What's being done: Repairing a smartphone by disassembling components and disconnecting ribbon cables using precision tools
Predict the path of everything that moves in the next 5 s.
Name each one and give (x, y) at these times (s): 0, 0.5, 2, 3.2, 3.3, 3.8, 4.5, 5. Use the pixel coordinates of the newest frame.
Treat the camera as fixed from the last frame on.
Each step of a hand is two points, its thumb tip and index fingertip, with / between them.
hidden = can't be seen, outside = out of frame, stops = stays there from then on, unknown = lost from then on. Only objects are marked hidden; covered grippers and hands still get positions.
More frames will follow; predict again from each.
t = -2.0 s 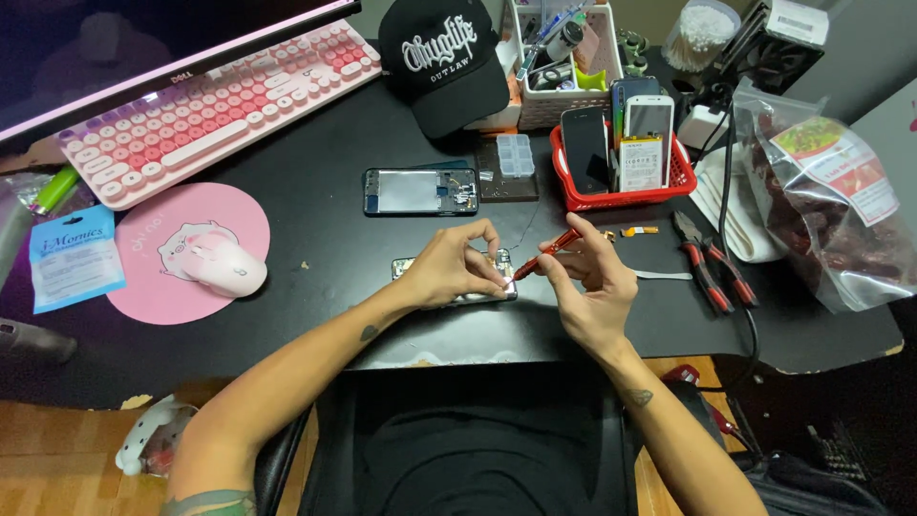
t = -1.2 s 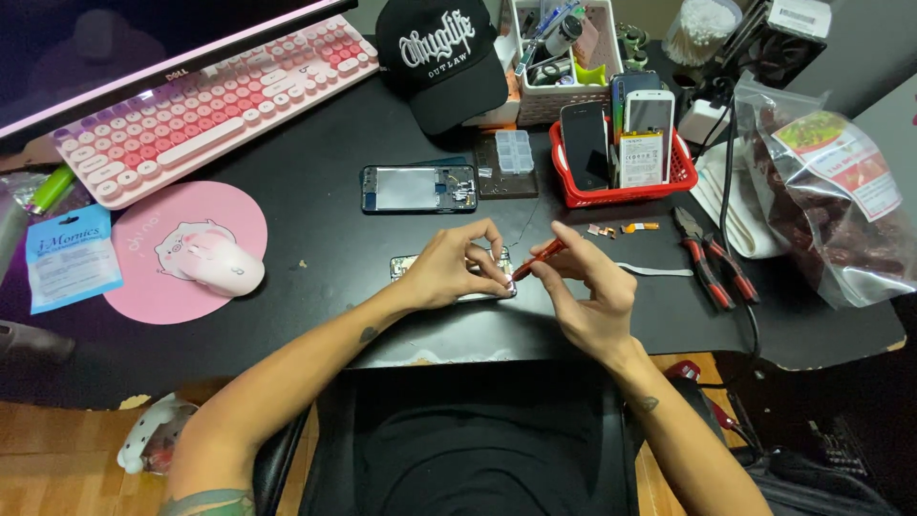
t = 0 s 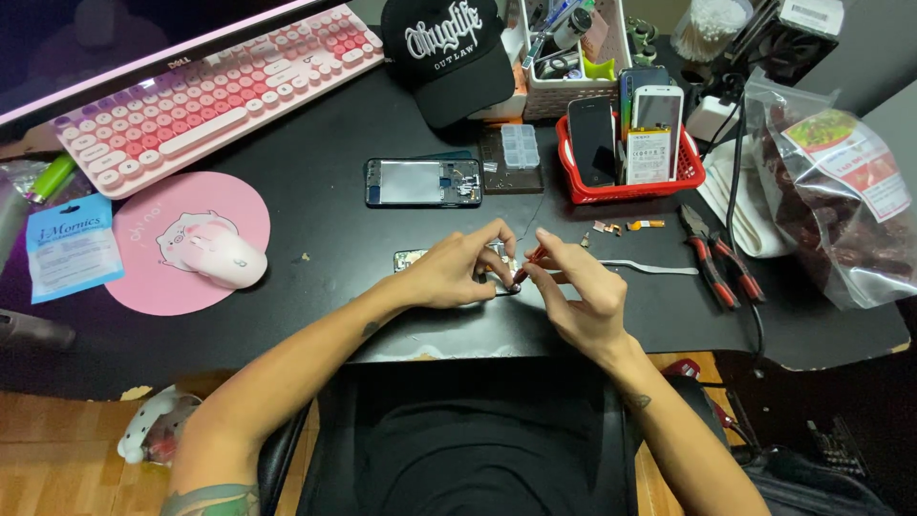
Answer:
right hand: (529, 264)/(540, 232) (528, 264)/(537, 233) (516, 283)/(515, 231) (516, 283)/(521, 236) (516, 288)/(512, 238) (516, 282)/(514, 233) (509, 285)/(512, 225) (516, 280)/(516, 223)

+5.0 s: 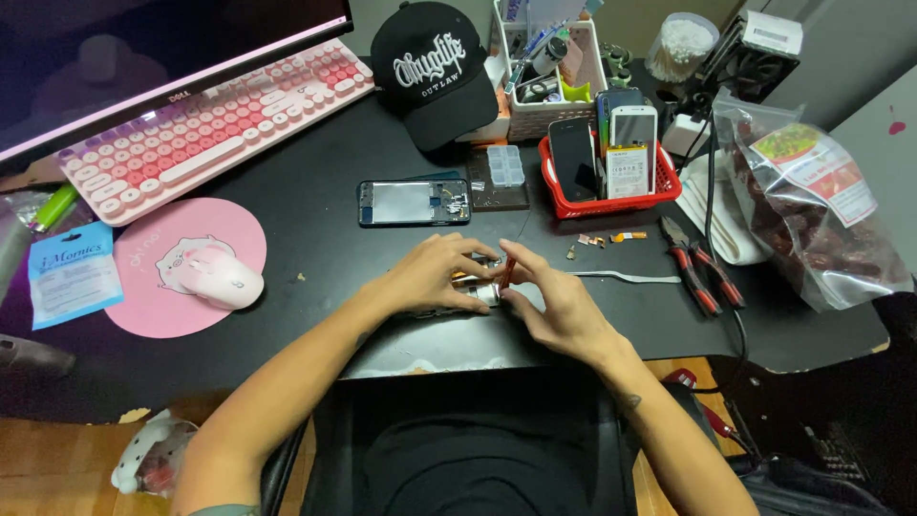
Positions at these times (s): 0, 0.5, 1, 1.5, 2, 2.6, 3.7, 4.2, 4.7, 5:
right hand: (505, 292)/(502, 237) (504, 286)/(497, 246) (504, 280)/(496, 247) (503, 281)/(497, 258) (503, 280)/(499, 254) (503, 282)/(499, 258) (504, 287)/(501, 256) (504, 288)/(503, 268) stops

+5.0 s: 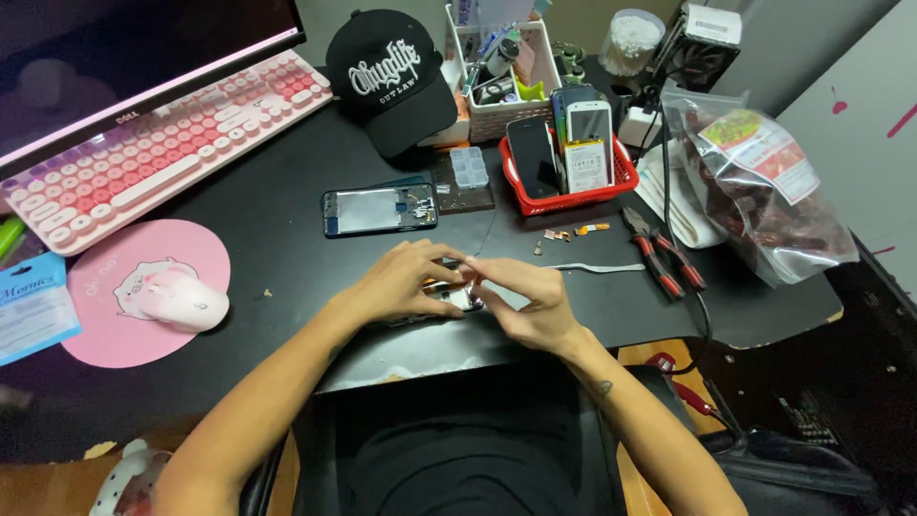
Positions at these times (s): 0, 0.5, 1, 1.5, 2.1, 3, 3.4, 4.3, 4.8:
red precision screwdriver: (474, 280) (469, 281) (479, 275) (478, 276) (469, 282) (415, 310) (417, 305) (483, 261) (478, 268)
left hand: (461, 319)/(462, 286) (462, 317)/(466, 287) (460, 317)/(464, 285) (462, 319)/(466, 285) (461, 317)/(465, 285) (418, 243)/(423, 234) (417, 256)/(423, 246) (424, 262)/(427, 248) (422, 339)/(429, 254)
right hand: (468, 285)/(463, 265) (468, 285)/(463, 266) (474, 280)/(468, 251) (471, 284)/(465, 253) (472, 285)/(462, 262) (469, 289)/(458, 267) (468, 286)/(459, 263) (503, 256)/(505, 247) (515, 242)/(519, 245)

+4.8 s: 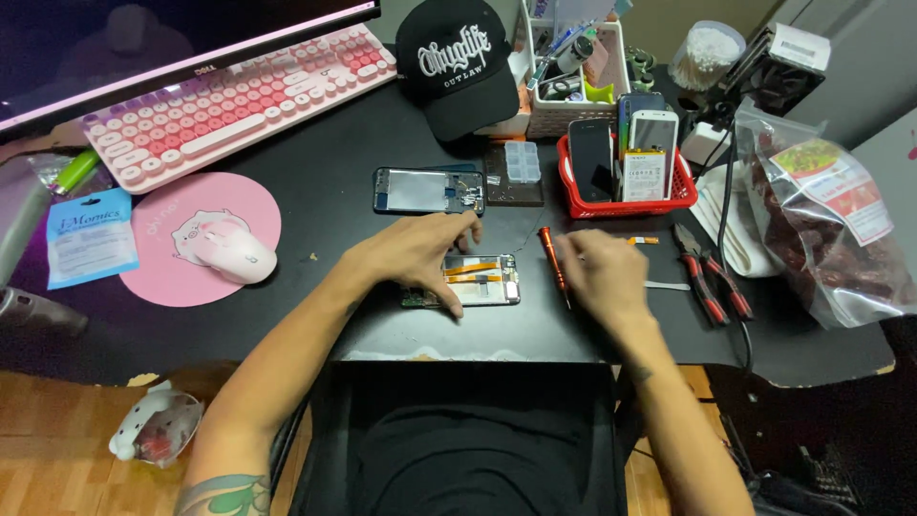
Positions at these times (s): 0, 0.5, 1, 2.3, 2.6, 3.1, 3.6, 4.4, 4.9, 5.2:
short orange ribbon cable: (643, 239) (642, 240) (637, 244) (473, 290) stops
left hand: (460, 323)/(476, 241) (426, 313)/(443, 246) (427, 311)/(448, 244) (449, 311)/(471, 274) (453, 315)/(480, 269) (462, 310)/(479, 273) (463, 310)/(484, 270) (456, 302)/(488, 245) (451, 304)/(486, 247) (452, 307)/(494, 265)
right hand: (562, 241)/(566, 246) (628, 244)/(631, 235) (634, 244)/(635, 238) (473, 294)/(482, 287) (475, 290)/(484, 284) (475, 294)/(485, 281) (480, 286)/(486, 276) (478, 289)/(480, 284) stops

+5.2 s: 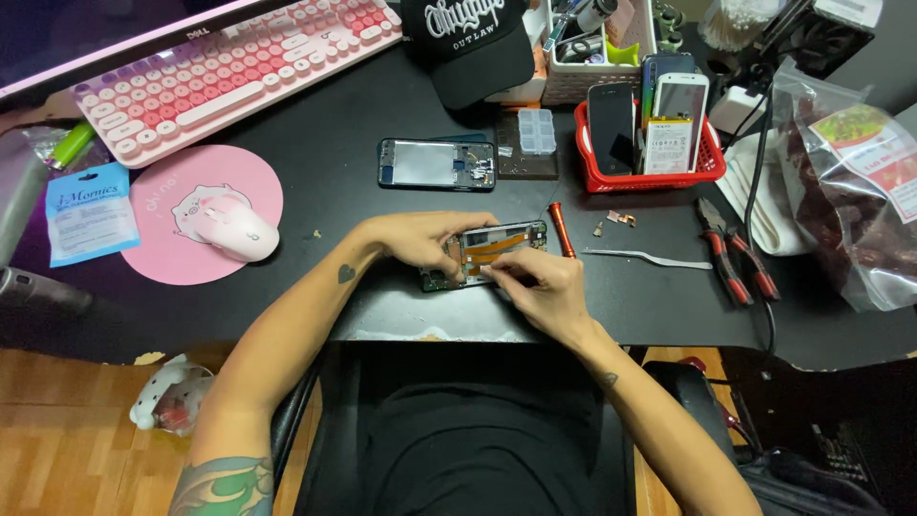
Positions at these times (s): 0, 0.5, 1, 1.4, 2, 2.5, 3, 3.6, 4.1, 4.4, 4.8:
opened smartphone with exposed circuit board: (483, 255) (483, 255) (488, 253) (488, 253) (487, 271) (472, 209) (473, 242) (488, 254) (493, 273) (495, 277) (485, 279)
short orange ribbon cable: (477, 268) (477, 268) (485, 268) (486, 264) (488, 282) (460, 218) (458, 249) (474, 260) (479, 278) (483, 283) (472, 283)
tiny metal phone component: (598, 229) (598, 229) (598, 229) (598, 229) (598, 229) (598, 229) (595, 226) (575, 199) (533, 216) (529, 220) (530, 224)
left hand: (459, 286)/(504, 242) (459, 283)/(504, 237) (475, 285)/(503, 231) (465, 279)/(501, 229) (472, 280)/(501, 244) (476, 169)/(465, 137) (512, 186)/(502, 193) (510, 187)/(534, 202) (502, 191)/(542, 200) stops
right hand: (489, 269)/(487, 266) (488, 269)/(488, 266) (496, 262)/(509, 249) (506, 263)/(528, 216) (624, 224)/(624, 214) (623, 224)/(627, 218) (593, 237)/(594, 219) (579, 200)/(575, 193) (536, 219)/(538, 215) (531, 224)/(534, 219) (531, 228)/(530, 226)

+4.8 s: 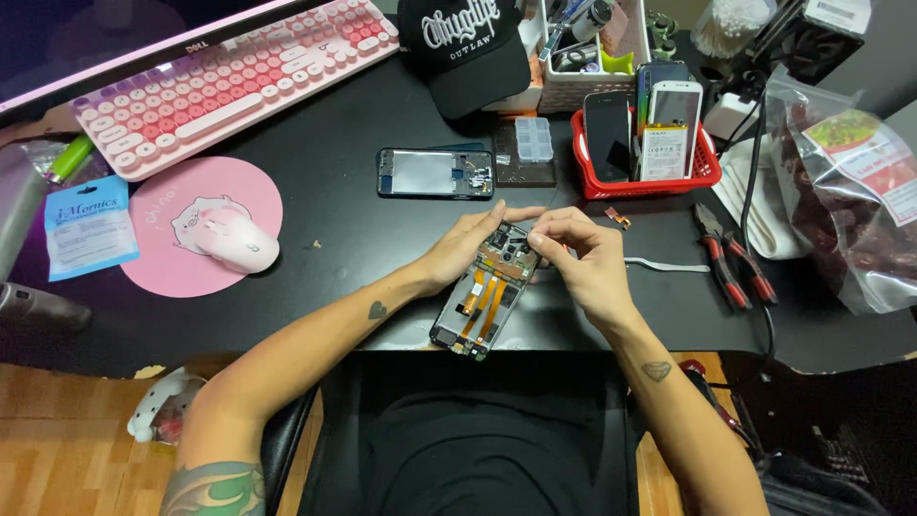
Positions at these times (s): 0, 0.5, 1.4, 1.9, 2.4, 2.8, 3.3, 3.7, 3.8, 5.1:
tiny metal phone component: (530, 235) (544, 236) (520, 255) (544, 232) (530, 247) (529, 249) (530, 247) hidden hidden (528, 255)
left hand: (504, 203)/(543, 210) (503, 206)/(543, 227) (530, 287)/(545, 262) (526, 281)/(542, 232) (528, 269)/(546, 219) (525, 270)/(542, 224) (533, 261)/(555, 226) (527, 249)/(540, 196) (526, 247)/(540, 196) (526, 253)/(538, 185)
right hand: (530, 238)/(529, 235) (550, 233)/(544, 233) (521, 258)/(521, 254) (544, 238)/(542, 226) (532, 251)/(530, 235) (531, 253)/(530, 236) (532, 249)/(528, 235) (544, 248)/(533, 234) (543, 248)/(533, 232) (528, 255)/(534, 234)

